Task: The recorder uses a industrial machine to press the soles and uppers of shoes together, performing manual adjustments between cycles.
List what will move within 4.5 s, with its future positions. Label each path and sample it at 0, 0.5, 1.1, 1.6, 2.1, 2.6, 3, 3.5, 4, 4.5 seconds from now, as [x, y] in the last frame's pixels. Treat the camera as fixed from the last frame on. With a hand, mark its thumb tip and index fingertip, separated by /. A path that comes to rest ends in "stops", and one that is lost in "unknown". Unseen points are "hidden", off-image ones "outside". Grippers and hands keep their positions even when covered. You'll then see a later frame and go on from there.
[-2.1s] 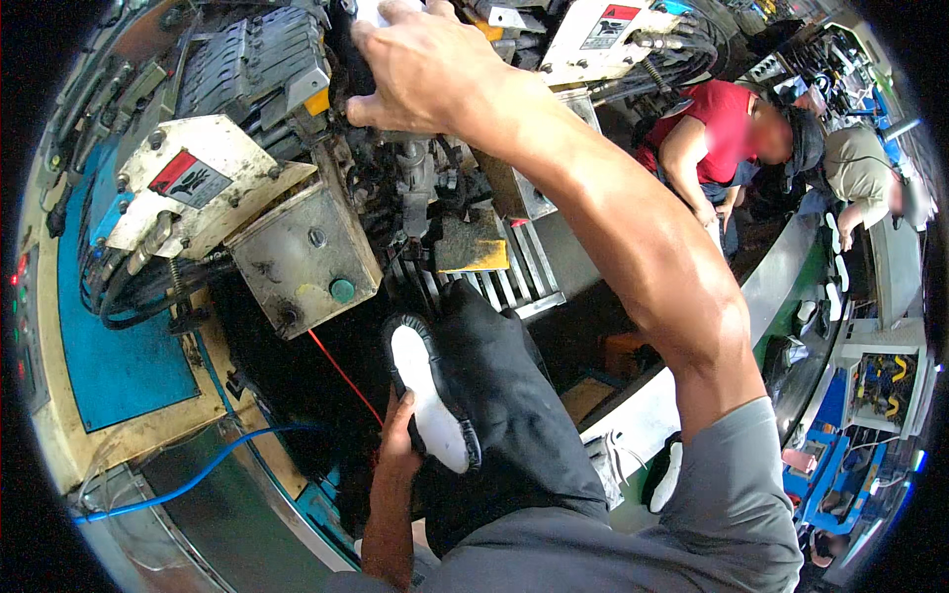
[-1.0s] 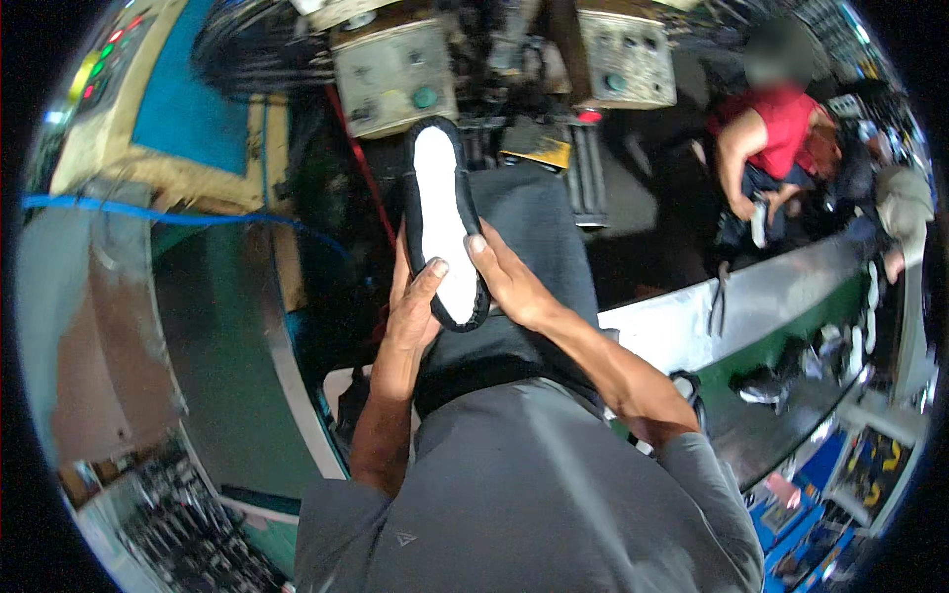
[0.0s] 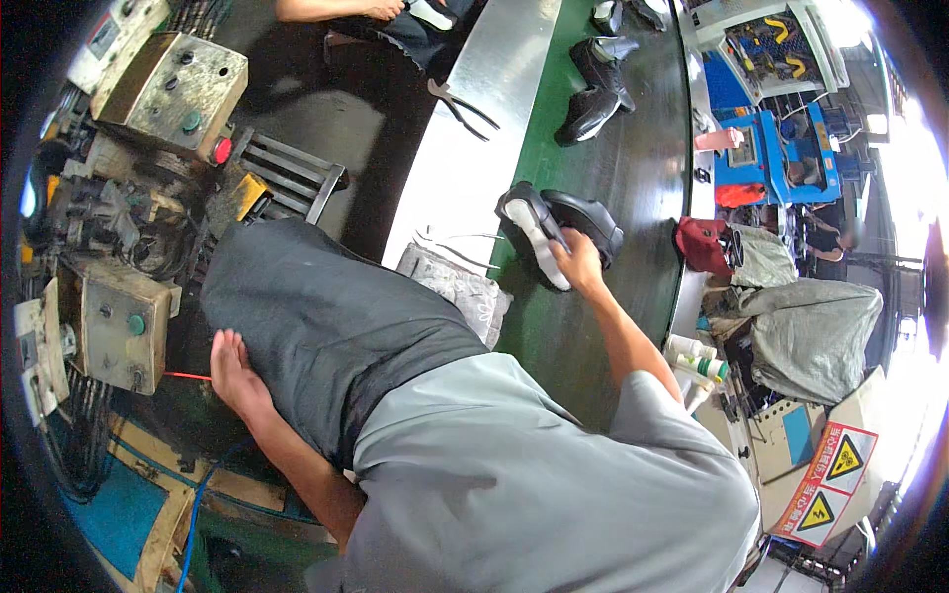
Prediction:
black shoe with white insole: hidden hidden [63, 209] [63, 209] [63, 209] [63, 209] [63, 209] [63, 209] [56, 205] [81, 368]
black shoe with white insole: [534, 236] [547, 236] [298, 336] [295, 356] [302, 346] [315, 341] [279, 303] [273, 289] [151, 155] hidden
left hand: [222, 344]/[218, 332] [328, 254]/[322, 234] [224, 277]/[224, 262] [241, 319]/[231, 295] [253, 304]/[242, 278] [253, 291]/[249, 274] [232, 279]/[225, 267] [233, 279]/[233, 270] [62, 203]/[72, 193] [118, 430]/[117, 351]
right hand: [551, 244]/[564, 232] [543, 254]/[553, 239] [306, 321]/[295, 245] [266, 344]/[239, 290] [263, 312]/[263, 271] [297, 334]/[290, 272] [366, 335]/[316, 322] [367, 326]/[326, 319] [275, 220]/[231, 182] [98, 218]/[63, 200]

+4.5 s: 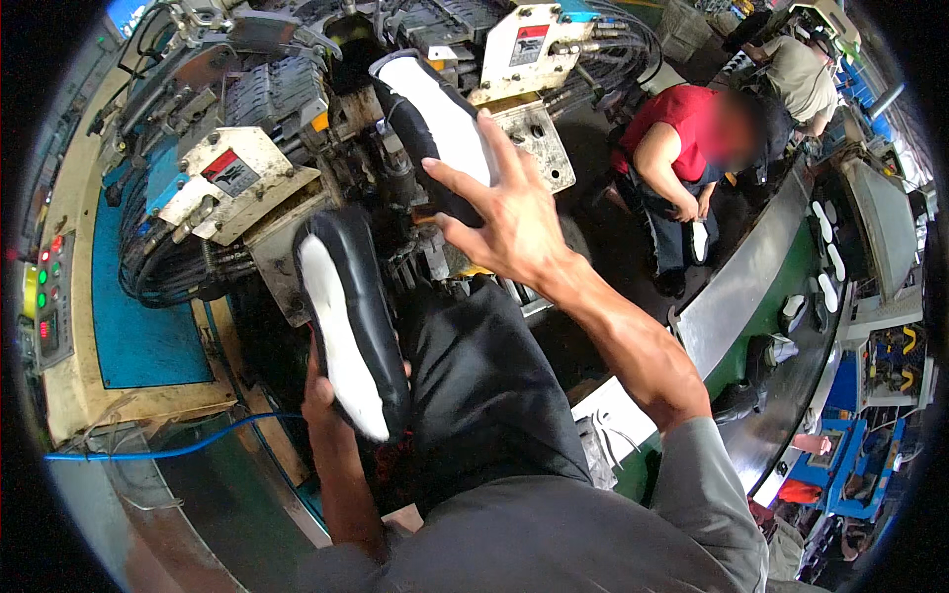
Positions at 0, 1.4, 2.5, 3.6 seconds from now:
black shoe with white insole: [350, 320] [395, 354] [229, 454] [200, 448]
black shoe with white insole: [437, 133] hidden hidden [360, 90]
left hand: [322, 383]/[353, 313] [390, 398]/[377, 349] [240, 453]/[228, 444] [536, 401]/[539, 386]
right hand: [452, 224]/[433, 166] [380, 161]/[379, 108] [570, 373]/[566, 360] [612, 505]/[631, 501]

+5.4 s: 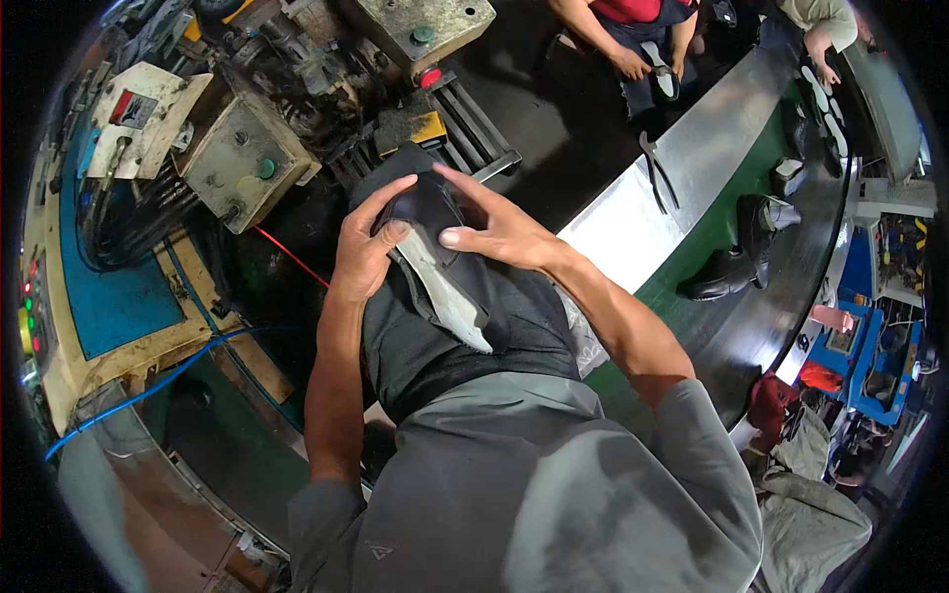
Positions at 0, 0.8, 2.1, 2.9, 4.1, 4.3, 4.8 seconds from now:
black shoe with white insole: [220, 6] [220, 6] [220, 6] [270, 28] [300, 244] [301, 219] [324, 160]
black shoe with white insole: [440, 267] [475, 264] [465, 229] [459, 134] [256, 13] [247, 2] outside
left hand: [408, 220]/[411, 180] [428, 216]/[431, 190] [431, 220]/[409, 202] [242, 57]/[261, 51] [310, 291]/[337, 262] [320, 276]/[333, 239] [342, 219]/[356, 203]
right hand: [442, 241]/[438, 167] [455, 211]/[455, 174] [488, 318]/[465, 266] [484, 247]/[466, 186] [273, 95]/[253, 45] [259, 78]/[240, 32] [227, 27]/outside

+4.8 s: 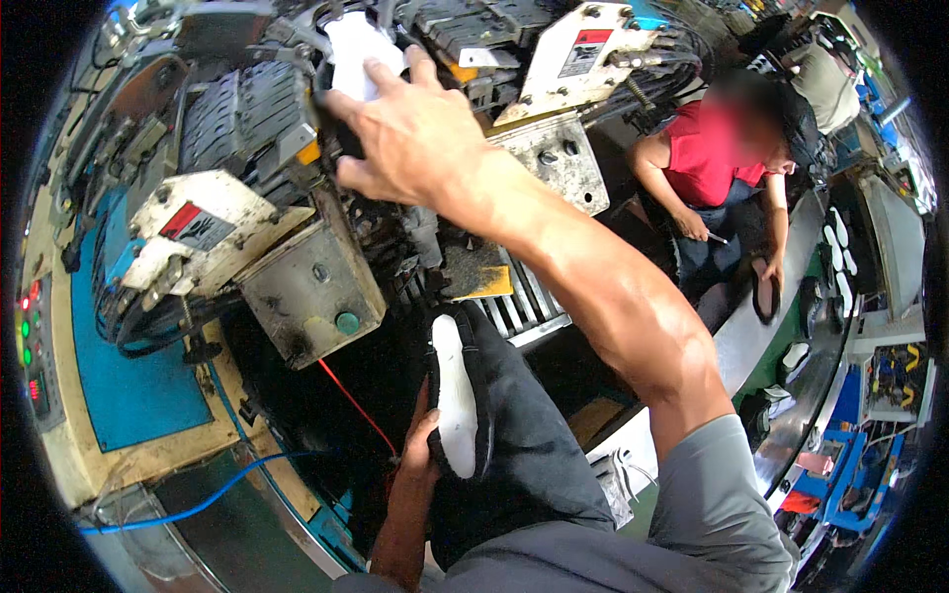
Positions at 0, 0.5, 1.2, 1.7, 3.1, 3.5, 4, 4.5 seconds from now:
black shoe with white insole: [457, 391] [473, 439] [416, 549] hidden [256, 538] stops
black shoe with white insole: [363, 67] [369, 128] stops
black shoe with white insole: hidden hidden hidden hidden [670, 498] [580, 584] [605, 575] [607, 569]
left hand: [434, 411]/[439, 384] [431, 421]/[429, 376] [394, 500]/[377, 469] [288, 456]/[276, 438] [608, 376]/[626, 373] [506, 483]/[506, 431] [536, 476]/[530, 435] [525, 488]/[531, 446]
right hand: [349, 160]/[342, 93] [379, 209]/[377, 136] [509, 482]/[494, 465] [578, 456]/[565, 441] [616, 510]/[648, 465] [532, 515]/[551, 460] [526, 492]/[541, 440] [559, 497]/[554, 418]

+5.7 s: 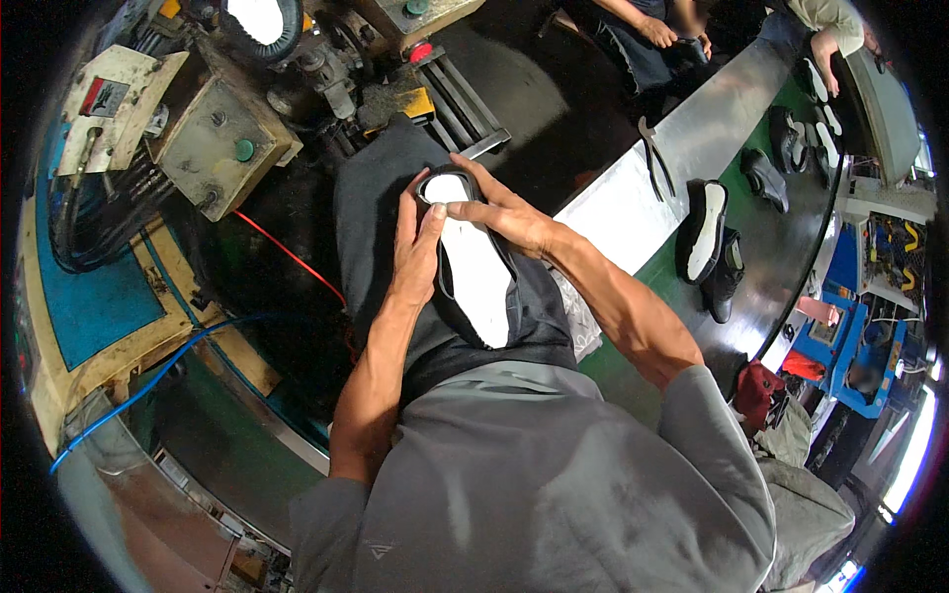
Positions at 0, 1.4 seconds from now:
black shoe with white insole: [472, 259] [450, 259]
right hand: [447, 211]/[458, 161] [431, 236]/[451, 182]

